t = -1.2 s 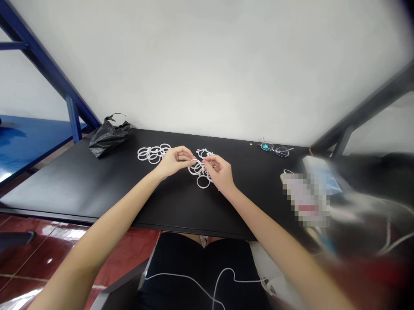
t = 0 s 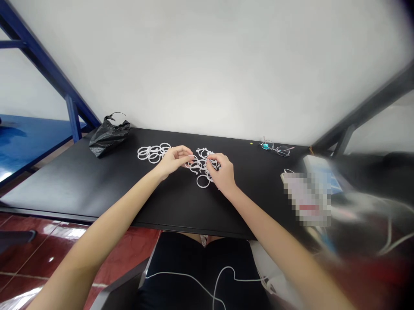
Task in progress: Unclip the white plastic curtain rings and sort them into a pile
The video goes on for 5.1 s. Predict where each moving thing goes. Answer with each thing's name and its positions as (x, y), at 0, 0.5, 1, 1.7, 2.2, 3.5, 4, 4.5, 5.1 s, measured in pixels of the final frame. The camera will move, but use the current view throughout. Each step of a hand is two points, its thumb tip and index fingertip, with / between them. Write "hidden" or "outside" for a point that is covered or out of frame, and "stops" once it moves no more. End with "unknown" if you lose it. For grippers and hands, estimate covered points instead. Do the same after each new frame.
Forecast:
white plastic curtain ring: (190, 161) (192, 163) (193, 159) (182, 149) hidden hidden hidden hidden hidden
white plastic curtain ring: hidden hidden hidden (193, 165) (193, 165) (197, 164) (194, 162) (200, 157) (201, 154)
left hand: (196, 158)/(192, 155) (195, 158)/(195, 156) (198, 158)/(199, 161) (191, 152)/(187, 149) (166, 152)/(154, 148) (191, 158)/(195, 158) (194, 158)/(195, 156) (199, 163)/(197, 160) (198, 163)/(194, 160)
right hand: (209, 161)/(206, 161) (200, 166)/(197, 166) (201, 164)/(200, 160) (204, 159)/(204, 158) (206, 159)/(204, 161) (206, 159)/(205, 162) (199, 167)/(206, 155) (201, 162)/(205, 161) (211, 161)/(211, 158)

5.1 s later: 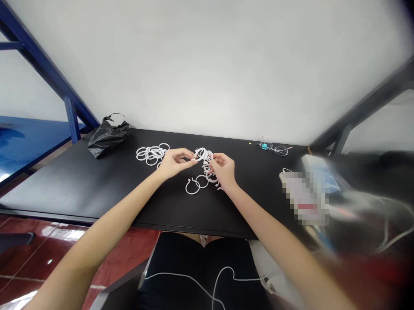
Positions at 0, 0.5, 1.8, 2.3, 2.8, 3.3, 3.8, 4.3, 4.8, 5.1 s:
left hand: (197, 163)/(194, 160) (195, 160)/(189, 156) (198, 169)/(192, 162) (196, 163)/(193, 160) (162, 149)/(163, 150) (185, 157)/(187, 151) (193, 173)/(195, 173) (197, 168)/(197, 158) (199, 175)/(201, 161) (198, 173)/(199, 163)
right hand: (210, 161)/(210, 158) (209, 166)/(207, 162) (196, 169)/(202, 159) (197, 164)/(202, 152) (201, 159)/(203, 154) (202, 159)/(204, 154) (203, 159)/(205, 154) (202, 168)/(198, 163) (200, 165)/(197, 164) (199, 166)/(199, 166)

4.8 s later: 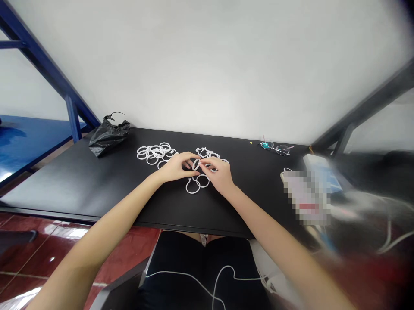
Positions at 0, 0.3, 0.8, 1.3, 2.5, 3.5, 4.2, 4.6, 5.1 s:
white plastic curtain ring: (196, 164) (195, 165) (195, 163) (186, 154) hidden hidden hidden hidden hidden
white plastic curtain ring: (193, 186) (193, 186) (193, 186) (193, 186) (194, 183) (191, 165) (189, 165) (184, 165) (185, 165)
left hand: (199, 174)/(201, 160) (199, 173)/(199, 162) (198, 170)/(200, 159) (193, 157)/(190, 148) (177, 152)/(172, 147) (196, 159)/(197, 163) (195, 169)/(194, 163) (181, 159)/(190, 166) (180, 156)/(190, 166)
right hand: (201, 164)/(198, 163) (199, 165)/(199, 165) (200, 164)/(200, 161) (203, 161)/(204, 156) (194, 176)/(191, 176) (200, 167)/(198, 164) (194, 172)/(196, 171) (191, 174)/(188, 175) (192, 174)/(189, 175)

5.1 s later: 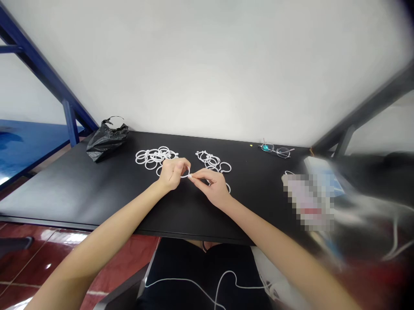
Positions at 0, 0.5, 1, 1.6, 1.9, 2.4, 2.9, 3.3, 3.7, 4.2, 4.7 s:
white plastic curtain ring: (184, 171) (190, 160) (165, 156) hidden hidden hidden hidden hidden hidden hidden hidden
white plastic curtain ring: hidden hidden hidden hidden hidden hidden (205, 172) (201, 164) (196, 159) (195, 160) (196, 163)
left hand: (180, 162)/(189, 171) (196, 165)/(197, 153) (176, 161)/(170, 154) (183, 156)/(182, 152) (196, 169)/(195, 166) (203, 179)/(206, 174) (205, 182)/(203, 178) (202, 164)/(201, 172) (196, 155)/(197, 166) (195, 156)/(199, 167) (195, 155)/(200, 163)
right hand: (192, 179)/(189, 180) (203, 165)/(201, 164) (206, 164)/(203, 164) (204, 177)/(198, 175) (201, 186)/(198, 176) (217, 164)/(213, 164) (215, 168)/(211, 171) (216, 164)/(211, 166) (213, 165)/(209, 164) (204, 168)/(202, 165) (204, 167)/(201, 165)

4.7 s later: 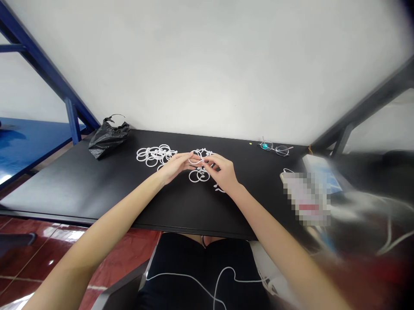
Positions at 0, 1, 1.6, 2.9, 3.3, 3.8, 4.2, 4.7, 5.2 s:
white plastic curtain ring: (196, 160) (193, 158) (192, 158) (176, 152) (176, 147) stops
white plastic curtain ring: (195, 176) (195, 176) (195, 176) (195, 176) (194, 176) (189, 173) (190, 165) stops
left hand: (194, 152)/(200, 160) (196, 155)/(198, 162) (195, 155)/(195, 163) (183, 154)/(183, 150) (193, 172)/(200, 170) (188, 168)/(193, 170) (195, 159)/(195, 159) (195, 157)/(197, 157) (194, 159)/(199, 160)
right hand: (204, 164)/(201, 162) (203, 161)/(200, 158) (202, 160)/(200, 158) (206, 158)/(205, 160) (206, 172)/(198, 167) (208, 171)/(199, 167) (197, 173)/(194, 166) (201, 168)/(197, 165) (198, 169)/(196, 167)

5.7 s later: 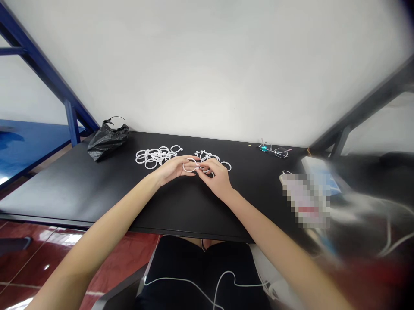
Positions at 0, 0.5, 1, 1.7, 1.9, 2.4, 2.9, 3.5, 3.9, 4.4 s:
white plastic curtain ring: (190, 165) (192, 162) (193, 163) (193, 164) (185, 158) (173, 157) (174, 159) hidden hidden hidden
white plastic curtain ring: (206, 176) (206, 176) (206, 176) (206, 176) (206, 176) (206, 176) (206, 176) (204, 174) (200, 170) (197, 173)
left hand: (191, 161)/(200, 159) (199, 169)/(200, 159) (199, 167)/(198, 163) (200, 168)/(201, 162) (191, 162)/(191, 153) (180, 161)/(177, 153) (183, 163)/(180, 153) (200, 173)/(202, 169) (199, 171)/(199, 171) (197, 167)/(194, 171)
right hand: (199, 170)/(196, 167) (201, 165)/(201, 165) (201, 165)/(203, 166) (201, 165)/(202, 165) (205, 162)/(204, 164) (206, 162)/(206, 161) (210, 166)/(206, 164) (208, 171)/(205, 167) (205, 167)/(204, 165) (210, 165)/(209, 163)

